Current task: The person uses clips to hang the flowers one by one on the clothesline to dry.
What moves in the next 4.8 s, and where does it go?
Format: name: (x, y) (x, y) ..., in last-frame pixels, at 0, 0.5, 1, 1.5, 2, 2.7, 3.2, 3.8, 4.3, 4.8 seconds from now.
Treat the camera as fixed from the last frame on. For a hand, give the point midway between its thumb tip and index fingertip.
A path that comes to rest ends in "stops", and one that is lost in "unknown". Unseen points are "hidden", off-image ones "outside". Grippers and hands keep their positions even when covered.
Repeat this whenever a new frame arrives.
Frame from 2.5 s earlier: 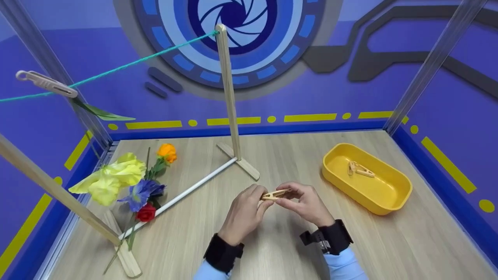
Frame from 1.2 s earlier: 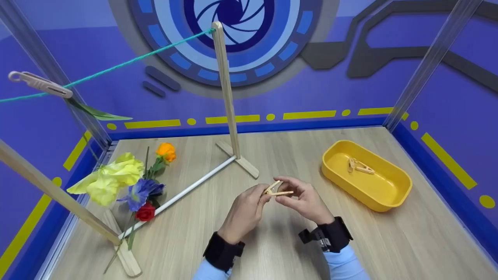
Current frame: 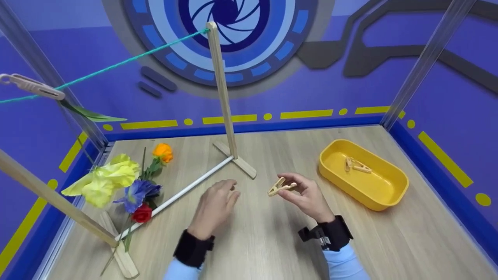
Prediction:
red rose with leafy stem: (142, 200) (142, 200) (142, 200) (143, 172) (142, 174) (142, 174) (146, 177) (155, 176) (161, 185) (162, 178)
orange rose with stem: (158, 161) (158, 161) (158, 161) (158, 161) (158, 161) (158, 161) (157, 158) (168, 160) (176, 162) (184, 156)
blue iris flower: (138, 194) (138, 194) (126, 197) (110, 206) (110, 209) (107, 208) (110, 204) (117, 210) (124, 205) (124, 205)
left hand: (241, 191) (187, 191) (160, 195) (146, 197) (148, 197) (145, 200) (149, 190) (156, 185) (161, 194) (156, 188)

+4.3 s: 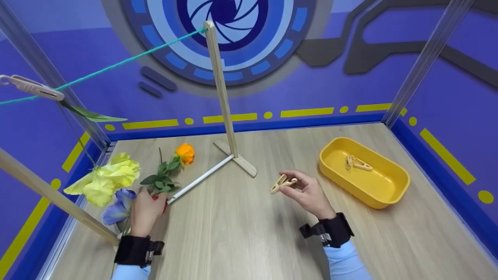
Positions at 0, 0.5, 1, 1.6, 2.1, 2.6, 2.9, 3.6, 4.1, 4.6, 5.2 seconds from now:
beige plastic clothes clip: (282, 184) (282, 184) (281, 184) (281, 185) (284, 183) (288, 181) (289, 181) (293, 178) (294, 178) stops
red rose with leafy stem: (161, 184) (162, 178) (162, 177) (181, 189) (210, 199) (228, 205) (235, 204) (243, 208) (241, 211) (255, 210) (270, 216)
orange rose with stem: (177, 161) (184, 155) stops
left hand: (162, 194) (157, 188) (155, 180) (179, 193) (217, 208) (243, 219) (252, 216) (237, 203) (233, 205) (246, 209) (266, 217)
right hand: (283, 184) (283, 184) (282, 185) (282, 184) (284, 183) (288, 181) (290, 181) (294, 179) (295, 179) stops

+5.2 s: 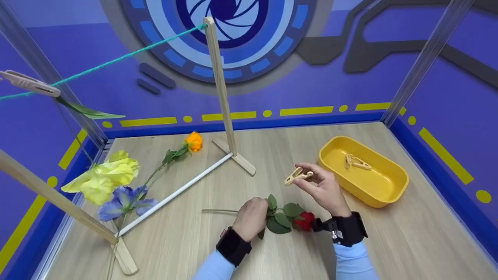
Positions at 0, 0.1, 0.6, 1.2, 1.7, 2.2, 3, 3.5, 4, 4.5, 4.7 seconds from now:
beige plastic clothes clip: (296, 176) (297, 176) (296, 176) (295, 176) (294, 177) (293, 178) (292, 178) (284, 180) (259, 157) (224, 116) (203, 96)
red rose with leafy stem: (269, 214) (269, 214) (265, 212) (263, 213) (263, 213) (262, 214) (248, 216) (239, 210) (218, 200) (186, 175) (176, 168)
left hand: (264, 215) (264, 215) (252, 208) (229, 205) (236, 207) (235, 210) (233, 189) (221, 177) (205, 166) (183, 151) (174, 144)
right hand: (298, 176) (297, 177) (297, 177) (295, 177) (294, 178) (293, 179) (292, 179) (284, 180) (258, 158) (223, 118) (201, 100)

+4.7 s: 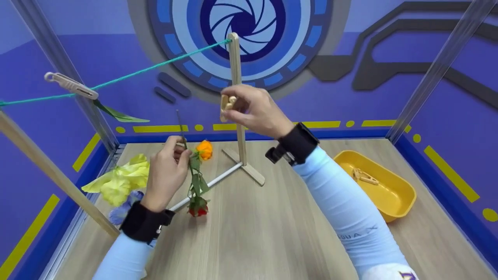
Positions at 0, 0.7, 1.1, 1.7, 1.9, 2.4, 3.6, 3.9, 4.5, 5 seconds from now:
beige plastic clothes clip: (226, 106) (172, 62) (145, 51) (126, 61) (128, 63) (128, 65) (126, 72) (126, 74) stops
red rose with leafy stem: (195, 173) (178, 161) (166, 157) (159, 153) (159, 152) (155, 152) (159, 155) stops
left hand: (193, 150) (176, 133) (162, 125) (151, 118) (150, 117) (149, 115) (149, 116) (150, 115) (147, 121) (177, 142)
right hand: (225, 109) (170, 63) (141, 51) (125, 64) (127, 67) (130, 69) (122, 76) (126, 79) (184, 87) (278, 121)

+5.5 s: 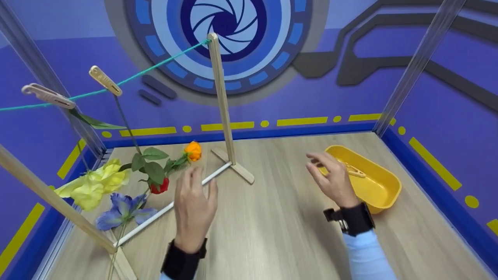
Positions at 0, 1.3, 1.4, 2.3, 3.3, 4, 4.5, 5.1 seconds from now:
beige plastic clothes clip: (342, 169) (342, 169) (342, 169) (344, 170) (326, 162) (285, 185) (272, 196) (275, 194)
left hand: (213, 177) (279, 194) (284, 195) (296, 200) (273, 199) (263, 194) (270, 201) (271, 201)
right hand: (309, 163) (350, 168) (349, 167) (348, 172) (336, 164) (296, 187) (281, 195) (276, 194)

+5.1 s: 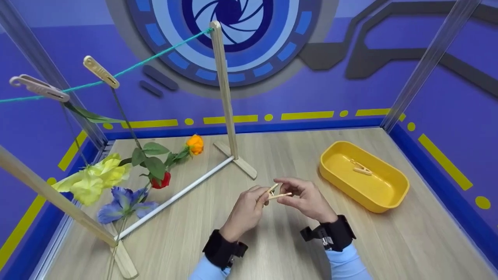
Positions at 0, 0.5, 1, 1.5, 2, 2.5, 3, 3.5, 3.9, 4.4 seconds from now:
beige plastic clothes clip: (278, 192) (280, 191) (280, 189) (282, 187) stops
left hand: (274, 198) (278, 198) (274, 197) (243, 191) (189, 199) (153, 202) (145, 204) (147, 201) (147, 204) (154, 202)
right hand: (279, 192) (280, 192) (281, 188) (283, 186) (286, 186) stops

